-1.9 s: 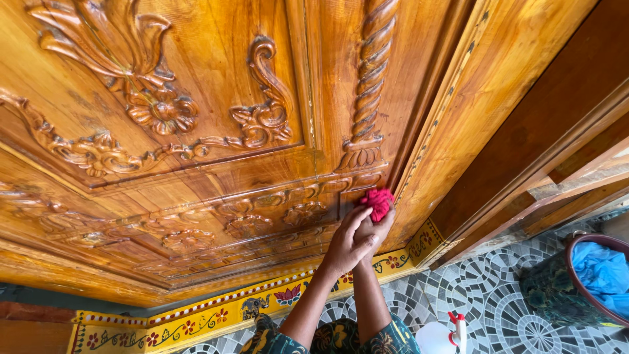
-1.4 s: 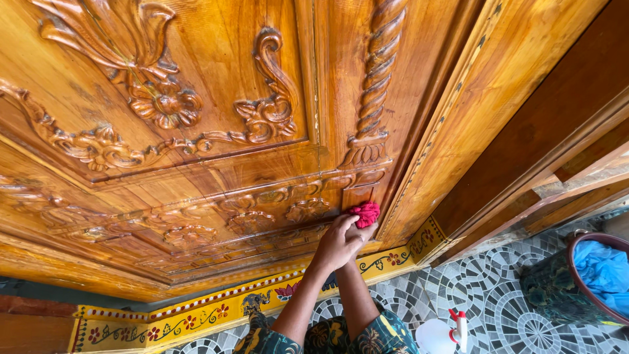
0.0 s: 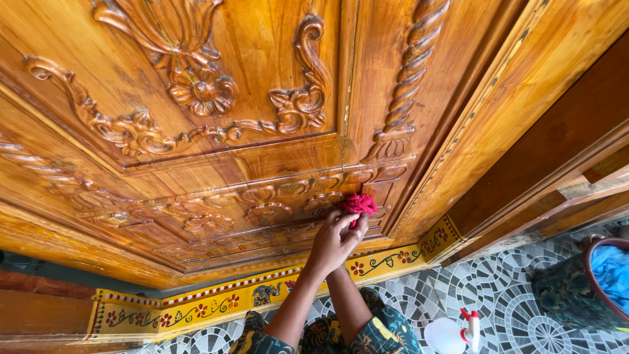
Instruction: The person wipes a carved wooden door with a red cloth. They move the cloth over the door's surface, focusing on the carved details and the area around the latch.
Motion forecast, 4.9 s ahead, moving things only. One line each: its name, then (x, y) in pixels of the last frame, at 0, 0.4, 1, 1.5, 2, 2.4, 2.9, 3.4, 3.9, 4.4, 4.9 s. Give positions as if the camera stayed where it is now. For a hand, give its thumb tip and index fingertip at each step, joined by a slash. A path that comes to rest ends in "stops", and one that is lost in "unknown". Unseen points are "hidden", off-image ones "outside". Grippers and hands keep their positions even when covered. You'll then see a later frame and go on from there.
red cloth: (360, 205) (358, 199) (303, 202) (301, 215) (343, 211) (389, 189) (401, 198) (402, 206) (410, 196) (367, 218) (349, 216)
left hand: (358, 232)/(354, 215) (356, 231)/(352, 209) (290, 223)/(296, 214) (295, 227)/(292, 216) (332, 223)/(339, 218) (378, 217)/(372, 194) (403, 225)/(397, 200) (408, 221)/(399, 202) (411, 217)/(403, 196) (359, 228)/(358, 223) (332, 230)/(334, 223)
right hand: (328, 219)/(329, 215) (338, 213)/(341, 208) (288, 223)/(288, 216) (292, 236)/(290, 226) (335, 227)/(331, 217) (375, 204)/(385, 197) (393, 201)/(401, 199) (406, 207)/(400, 205) (405, 202)/(404, 208) (364, 221)/(364, 217) (348, 218)/(351, 213)

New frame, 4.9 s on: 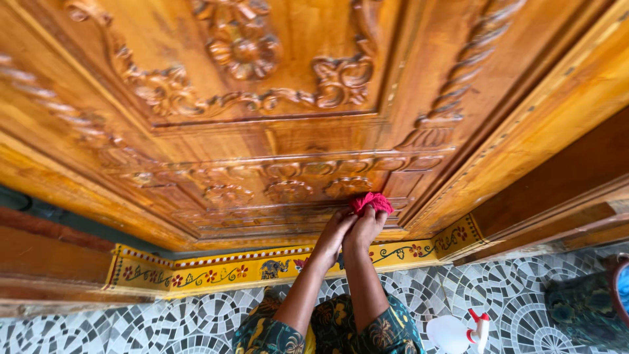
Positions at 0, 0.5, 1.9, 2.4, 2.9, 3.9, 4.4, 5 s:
red cloth: (371, 204) (304, 203) (234, 214) (183, 207) (194, 213) (235, 212) (329, 207) (356, 203)
left hand: (353, 216)/(355, 209) (293, 208)/(306, 211) (221, 217)/(213, 210) (174, 212)/(165, 201) (183, 218)/(173, 212) (233, 210)/(236, 202) (326, 208)/(318, 201) (350, 204)/(350, 201)
right hand: (370, 205)/(373, 201) (297, 218)/(298, 216) (233, 217)/(239, 216) (182, 214)/(187, 211) (190, 223)/(190, 218) (243, 230)/(237, 214) (335, 223)/(330, 219) (358, 212)/(364, 207)

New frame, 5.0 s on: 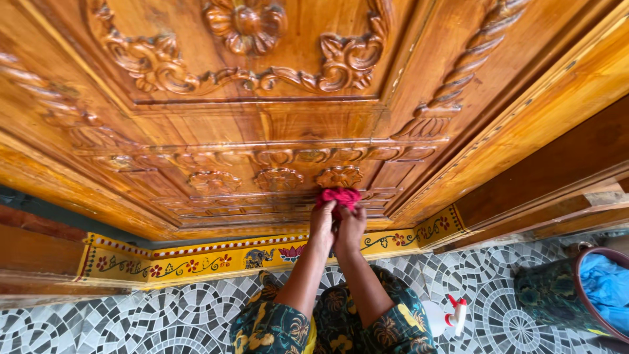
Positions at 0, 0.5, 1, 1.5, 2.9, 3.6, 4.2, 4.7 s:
red cloth: (340, 198) (374, 204) (324, 202) (379, 201) (271, 205) (248, 211) (187, 213) (268, 195)
left hand: (334, 198)/(334, 195) (365, 208)/(367, 201) (315, 200)/(319, 200) (374, 200)/(375, 196) (261, 205)/(258, 201) (241, 212)/(241, 207) (181, 212)/(178, 211) (267, 210)/(263, 200)
right hand: (342, 207)/(348, 202) (380, 207)/(388, 197) (323, 205)/(330, 196) (383, 204)/(390, 201) (270, 208)/(276, 196) (252, 214)/(255, 203) (199, 216)/(198, 211) (276, 208)/(279, 203)

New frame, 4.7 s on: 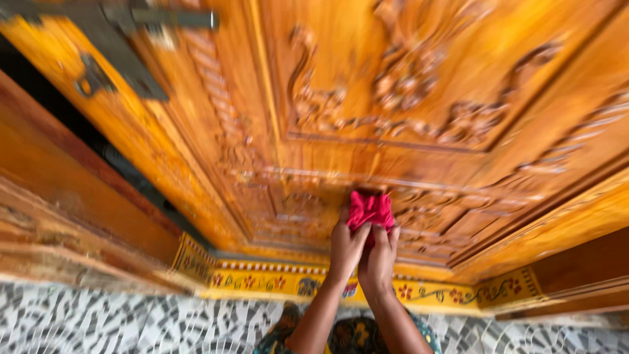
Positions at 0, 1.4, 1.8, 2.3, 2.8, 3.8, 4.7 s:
red cloth: (371, 209) outside outside outside outside outside outside
left hand: (368, 223)/(364, 213) outside outside outside outside outside outside
right hand: (378, 223)/(380, 219) outside unknown

